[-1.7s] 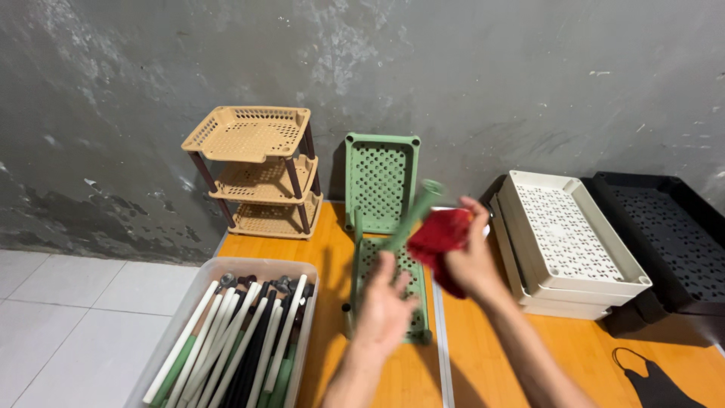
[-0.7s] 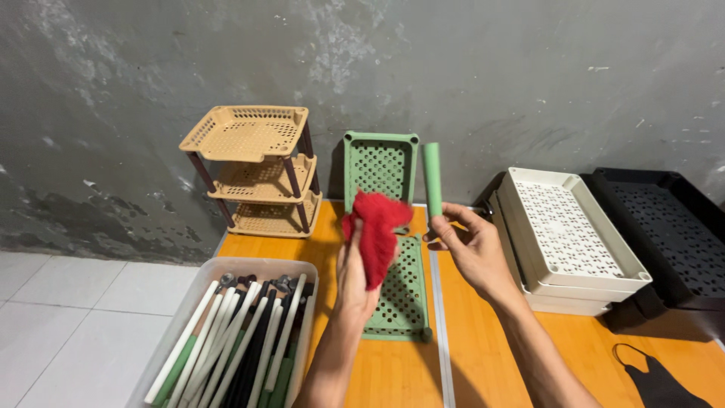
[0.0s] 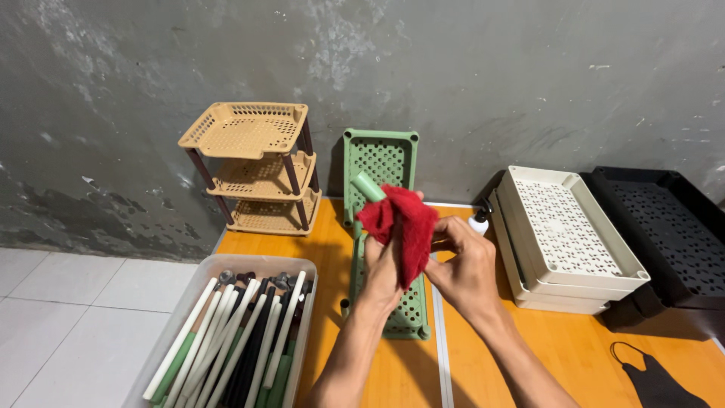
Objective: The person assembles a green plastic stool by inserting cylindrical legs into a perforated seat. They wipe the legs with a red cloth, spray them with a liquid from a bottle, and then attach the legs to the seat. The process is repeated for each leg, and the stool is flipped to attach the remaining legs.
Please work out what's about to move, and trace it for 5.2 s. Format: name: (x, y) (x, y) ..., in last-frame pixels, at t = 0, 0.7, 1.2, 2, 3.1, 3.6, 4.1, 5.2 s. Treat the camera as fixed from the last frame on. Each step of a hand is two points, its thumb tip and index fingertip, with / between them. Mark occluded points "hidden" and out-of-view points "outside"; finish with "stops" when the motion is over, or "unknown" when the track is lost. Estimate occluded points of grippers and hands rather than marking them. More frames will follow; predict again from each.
red cloth: (403, 229) (383, 240) (372, 218) (410, 248) (474, 248) (463, 260) stops
green cylindrical leg: (379, 198) (396, 195) (408, 239) (426, 211) (401, 212) (404, 217) (425, 208) (442, 239)
left hand: (409, 215)/(414, 195) (399, 222)/(406, 216) (369, 204)/(384, 191) (427, 236)/(406, 206) (415, 223)/(412, 222) (417, 225)/(412, 226) (435, 221)/(426, 204) (360, 239)/(360, 237)
right hand: (412, 248)/(425, 229) (417, 234)/(425, 213) (413, 255)/(417, 236) (434, 250)/(420, 244) (483, 259)/(479, 244) (471, 277)/(475, 257) (472, 233)/(462, 225) (448, 217)/(442, 227)

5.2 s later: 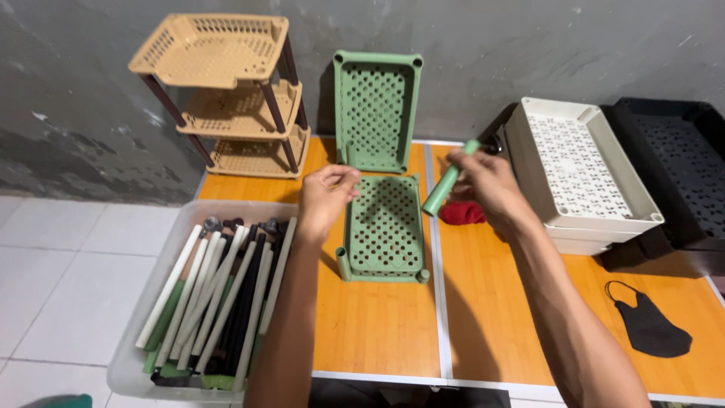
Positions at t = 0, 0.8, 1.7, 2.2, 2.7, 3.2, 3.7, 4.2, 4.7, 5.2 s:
green cylindrical leg: (450, 178) (421, 210) (456, 172) (486, 104) (477, 108) (435, 163) (482, 125) (460, 142) (461, 148) (459, 134)
green perforated stool seat: (384, 227) (384, 227) (402, 175) (399, 158) (413, 163) (385, 198) (381, 202) (380, 197) (381, 186) (392, 194)
left hand: (355, 177)/(355, 175) (357, 203)/(353, 212) (375, 181)/(368, 167) (400, 215)/(384, 185) (393, 262)/(398, 209) (422, 167)/(387, 104) (409, 154)/(368, 108) (413, 151)/(368, 107) (422, 155)/(385, 100) (425, 145)/(389, 102)
right hand: (459, 153)/(450, 164) (422, 191)/(417, 197) (456, 143)/(454, 155) (491, 65)/(476, 84) (466, 73)/(460, 88) (425, 146)/(424, 137) (501, 132)/(513, 113) (473, 161)/(484, 133) (479, 160)/(473, 138) (464, 150)/(467, 120)

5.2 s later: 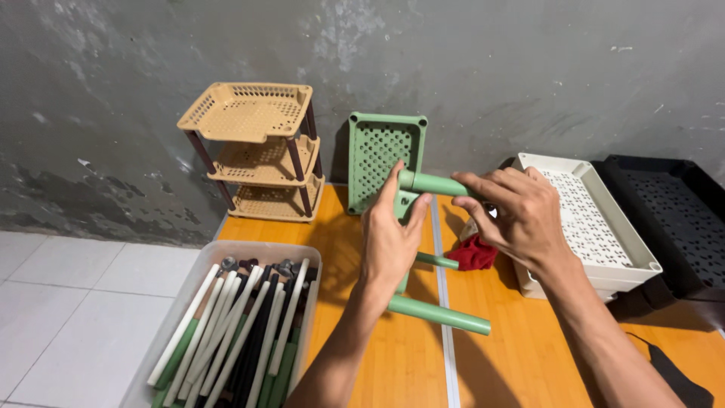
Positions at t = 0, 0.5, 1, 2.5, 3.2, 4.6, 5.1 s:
green cylindrical leg: (453, 188) (452, 185) (447, 191) (333, 163) (342, 192) (346, 208) (346, 208)
green perforated stool seat: (399, 238) (390, 232) (392, 242) (397, 231) (395, 242) (395, 257) (395, 257)
left hand: (426, 196)/(397, 163) (422, 188)/(395, 153) (419, 197)/(392, 164) (338, 192)/(333, 189) (347, 221)/(340, 218) (335, 227)/(335, 221) (324, 244)/(326, 237)
right hand: (457, 200)/(459, 177) (454, 201)/(457, 172) (445, 201)/(445, 179) (467, 231)/(467, 206) (450, 242)/(451, 230) (471, 233)/(466, 228) (460, 234)/(454, 228)

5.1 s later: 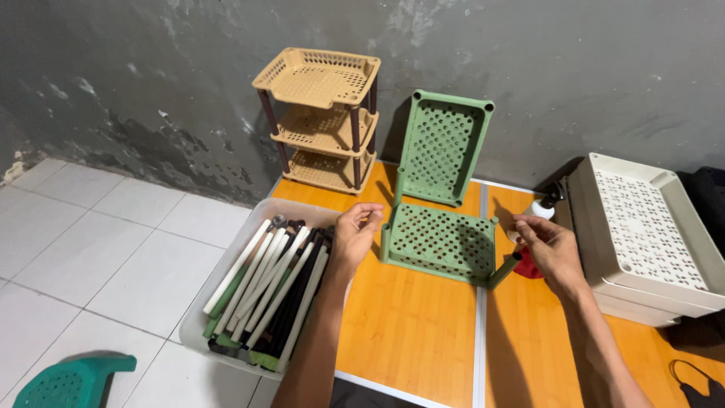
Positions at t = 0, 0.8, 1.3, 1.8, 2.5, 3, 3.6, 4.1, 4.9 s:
green cylindrical leg: (227, 295) (227, 295) (227, 295) (233, 288) (255, 242) (355, 183) (488, 218) (470, 203) (486, 177)
white spray bottle with black nozzle: (536, 213) (536, 213) (536, 213) (536, 213) (536, 213) (536, 213) (536, 213) (524, 220) (514, 308)
left hand: (380, 215)/(382, 208) (218, 302)/(224, 308) (212, 319)/(215, 320) (205, 309)/(213, 320) (213, 259)/(221, 273) (313, 193)/(311, 205) (453, 207)/(454, 208) (439, 203)/(440, 200) (454, 189)/(453, 182)
right hand: (520, 226)/(514, 220) (292, 246)/(286, 243) (250, 272)/(246, 270) (243, 276)/(245, 270) (275, 218)/(280, 219) (388, 172)/(391, 175) (535, 229)/(526, 233) (535, 195)/(555, 186) (538, 244)/(519, 237)

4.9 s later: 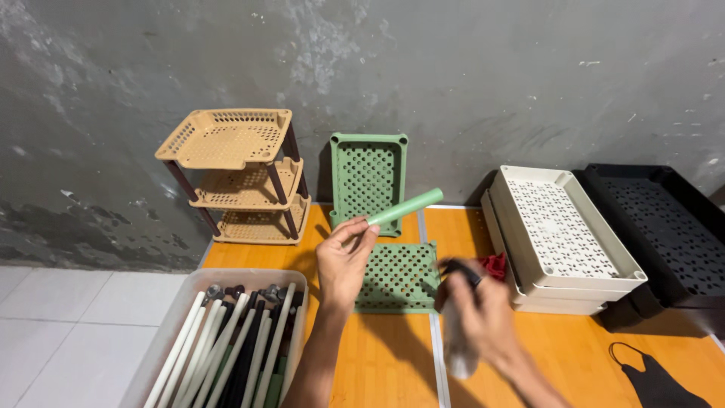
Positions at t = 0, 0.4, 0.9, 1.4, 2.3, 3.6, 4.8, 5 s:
red cloth: (493, 266) (493, 266) (493, 266) (493, 266) (493, 266) (464, 277) (419, 245) (380, 251)
green cylindrical leg: (404, 209) (389, 214) (380, 220) (375, 210) (359, 211) (374, 223) (395, 201) (414, 194)
white spray bottle with black nozzle: (459, 329) (497, 309) (503, 305) (510, 255) (453, 232) (461, 236) stops
left hand: (373, 230)/(372, 222) (350, 231)/(358, 229) (351, 237)/(349, 230) (348, 239)/(348, 234) (333, 241)/(341, 236) (346, 255)/(348, 248) (368, 243)/(373, 231) (373, 262)/(370, 230)
right hand: (454, 273)/(439, 267) (508, 262)/(494, 259) (524, 259)/(506, 260) (564, 210)/(535, 211) (458, 204)/(466, 201) (477, 278)/(467, 248) (424, 263)/(421, 234) (393, 269)/(376, 238)

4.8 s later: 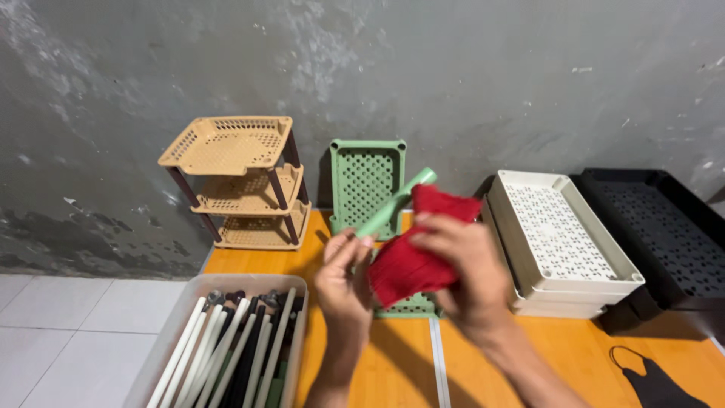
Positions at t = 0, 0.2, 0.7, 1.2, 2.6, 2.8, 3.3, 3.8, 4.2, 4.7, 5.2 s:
red cloth: (419, 247) (379, 254) (421, 218) (458, 194) (394, 247) (404, 237) (424, 238) (420, 238) (451, 214) (412, 246) (435, 231)
green cylindrical leg: (394, 204) (413, 196) (382, 209) (373, 204) (422, 210) (431, 211) (386, 214) (384, 224) (382, 232) (422, 207) (370, 216)
left hand: (368, 245)/(373, 234) (373, 264)/(370, 233) (368, 253)/(369, 238) (351, 251)/(354, 239) (394, 271)/(388, 255) (393, 277)/(388, 257) (352, 253)/(366, 254) (382, 267)/(379, 280) (352, 266)/(365, 273) (392, 254)/(391, 234) (354, 261)/(350, 249)
right hand: (424, 264)/(420, 235) (393, 271)/(375, 240) (440, 236)/(423, 205) (462, 195)/(459, 177) (396, 229)/(391, 207) (415, 220)/(412, 200) (445, 213)/(417, 201) (418, 222)/(422, 194) (478, 193)/(459, 174) (415, 220)/(405, 201) (459, 202)/(425, 201)

